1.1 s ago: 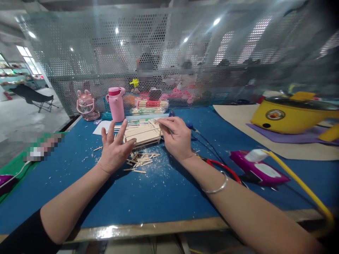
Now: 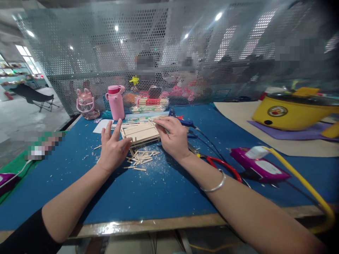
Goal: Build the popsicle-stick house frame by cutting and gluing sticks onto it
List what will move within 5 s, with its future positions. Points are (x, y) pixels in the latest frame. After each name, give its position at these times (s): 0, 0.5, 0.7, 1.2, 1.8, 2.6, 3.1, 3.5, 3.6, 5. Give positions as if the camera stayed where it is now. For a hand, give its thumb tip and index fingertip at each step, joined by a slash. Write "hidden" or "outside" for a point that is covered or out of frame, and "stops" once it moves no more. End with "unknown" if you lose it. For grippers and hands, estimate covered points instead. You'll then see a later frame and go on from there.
white paper strip: hidden (153, 132) (149, 137) (138, 140) (135, 139) (133, 142) (161, 137) (161, 139) (160, 139) (181, 153)
left hand: (128, 143)/(131, 142) (130, 143)/(125, 136) (131, 145)/(128, 132) (132, 142)/(130, 141) (133, 141)/(132, 139) (130, 141)/(131, 140) (130, 141)/(131, 141) (130, 141)/(131, 141) (130, 141)/(131, 141) (129, 137)/(127, 124)
right hand: (158, 124)/(151, 121) (151, 133)/(148, 132) (152, 140)/(149, 142) (145, 140)/(139, 140) (141, 139)/(136, 136) (137, 141)/(133, 138) (137, 140)/(135, 138) (136, 142)/(134, 139) (136, 141)/(134, 139) (169, 147)/(165, 140)

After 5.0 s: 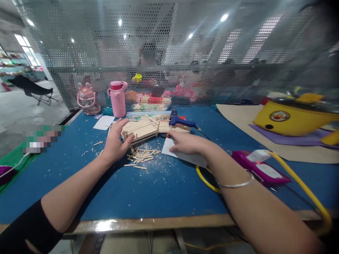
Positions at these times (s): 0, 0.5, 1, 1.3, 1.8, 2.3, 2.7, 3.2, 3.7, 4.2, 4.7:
blue hot glue gun: (180, 121) (180, 121) (180, 121) (180, 121) (180, 121) (177, 119) (193, 107) (160, 123) (156, 126) (156, 127) (174, 121)
short wooden stick: hidden hidden hidden hidden (108, 131) (121, 131) (120, 127) (124, 126) (124, 127) (124, 127) (122, 128)
left hand: (131, 135)/(129, 121) (127, 141)/(126, 124) (127, 141)/(127, 126) (124, 142)/(128, 127) (106, 132)/(108, 126) (130, 145)/(124, 145) (128, 140)/(124, 132) (128, 134)/(121, 129) (128, 134)/(122, 130) (128, 135)/(122, 130) (127, 140)/(120, 126)
right hand: (170, 147)/(166, 139) (139, 138)/(134, 135) (135, 134)/(132, 136) (136, 135)/(130, 134) (147, 126)/(141, 125) (181, 126)/(185, 119) (188, 110)/(189, 111) (163, 132)/(159, 132) (160, 134)/(155, 137) (160, 135)/(157, 138) (178, 123)/(178, 116)

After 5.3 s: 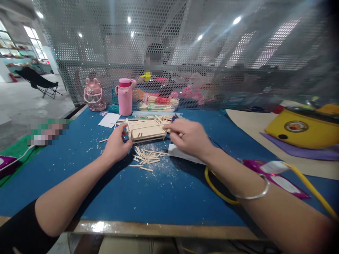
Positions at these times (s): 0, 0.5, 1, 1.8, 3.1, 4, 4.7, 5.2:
short wooden stick: hidden hidden hidden (105, 152) (138, 133) (139, 131) (131, 130) (133, 135)
left hand: (129, 141)/(127, 125) (125, 140)/(127, 125) (125, 141)/(128, 125) (106, 139)/(105, 140) (138, 132)/(130, 128) (137, 132)/(129, 128) (126, 138)/(123, 132) (120, 127)/(119, 128)
right hand: (171, 132)/(161, 126) (149, 140)/(139, 132) (148, 139)/(139, 131) (149, 129)/(144, 129) (149, 136)/(146, 137) (149, 136)/(145, 136) (142, 136)/(135, 133) (160, 123)/(152, 119)

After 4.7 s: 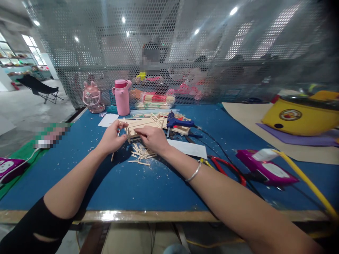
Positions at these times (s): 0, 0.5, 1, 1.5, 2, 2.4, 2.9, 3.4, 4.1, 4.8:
blue hot glue gun: (177, 122) (177, 122) (177, 122) (173, 121) (177, 99) (159, 121) (157, 123) (159, 122) (158, 124) (152, 125)
short wooden stick: (129, 128) (131, 133) (133, 138) hidden hidden hidden hidden hidden hidden hidden
left hand: (124, 135)/(121, 130) (117, 125)/(116, 127) (134, 141)/(138, 124) (118, 127)/(119, 133) (131, 139)/(126, 138) (130, 138)/(125, 137) (131, 138)/(125, 137) (130, 138)/(124, 137) (131, 139)/(124, 137) (132, 136)/(123, 136)
right hand: (139, 133)/(133, 131) (154, 119)/(147, 116) (138, 137)/(136, 140) (177, 125)/(175, 118) (177, 108)/(173, 114) (165, 126)/(164, 135) (162, 129)/(161, 135) (163, 129)/(159, 129) (162, 131)/(159, 131) (156, 131)/(155, 139)

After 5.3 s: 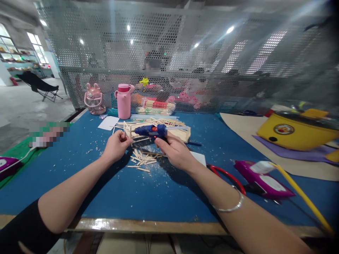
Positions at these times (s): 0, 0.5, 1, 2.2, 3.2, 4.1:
blue hot glue gun: (154, 131) (153, 131) (181, 117) (176, 126) stops
short wooden stick: hidden hidden hidden (138, 138) (132, 129) (132, 129)
left hand: (132, 140)/(123, 139) (132, 139)/(123, 139) (117, 136)/(114, 137) (134, 140)/(133, 140) (122, 134)/(130, 131) (122, 135)/(129, 128)
right hand: (155, 138)/(150, 138) (155, 139)/(148, 134) (178, 121)/(182, 115) (141, 137)/(141, 139) (138, 131)/(138, 134) (138, 132)/(137, 134)

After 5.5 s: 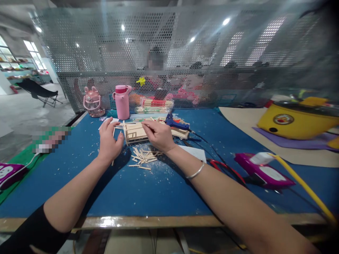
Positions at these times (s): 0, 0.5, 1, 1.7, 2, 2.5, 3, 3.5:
left hand: (121, 133)/(122, 125) (130, 137)/(135, 133) (134, 134)/(133, 134) (132, 135)/(134, 134) (121, 132)/(123, 124) (131, 136)/(129, 125) (127, 135)/(129, 126) (125, 129)/(127, 131)
right hand: (144, 127)/(139, 125) (145, 130)/(140, 127) (142, 136)/(138, 135) (140, 135)/(137, 134) (137, 134)/(133, 130) (136, 134)/(131, 130) (136, 134)/(131, 131) (148, 127)/(146, 128)

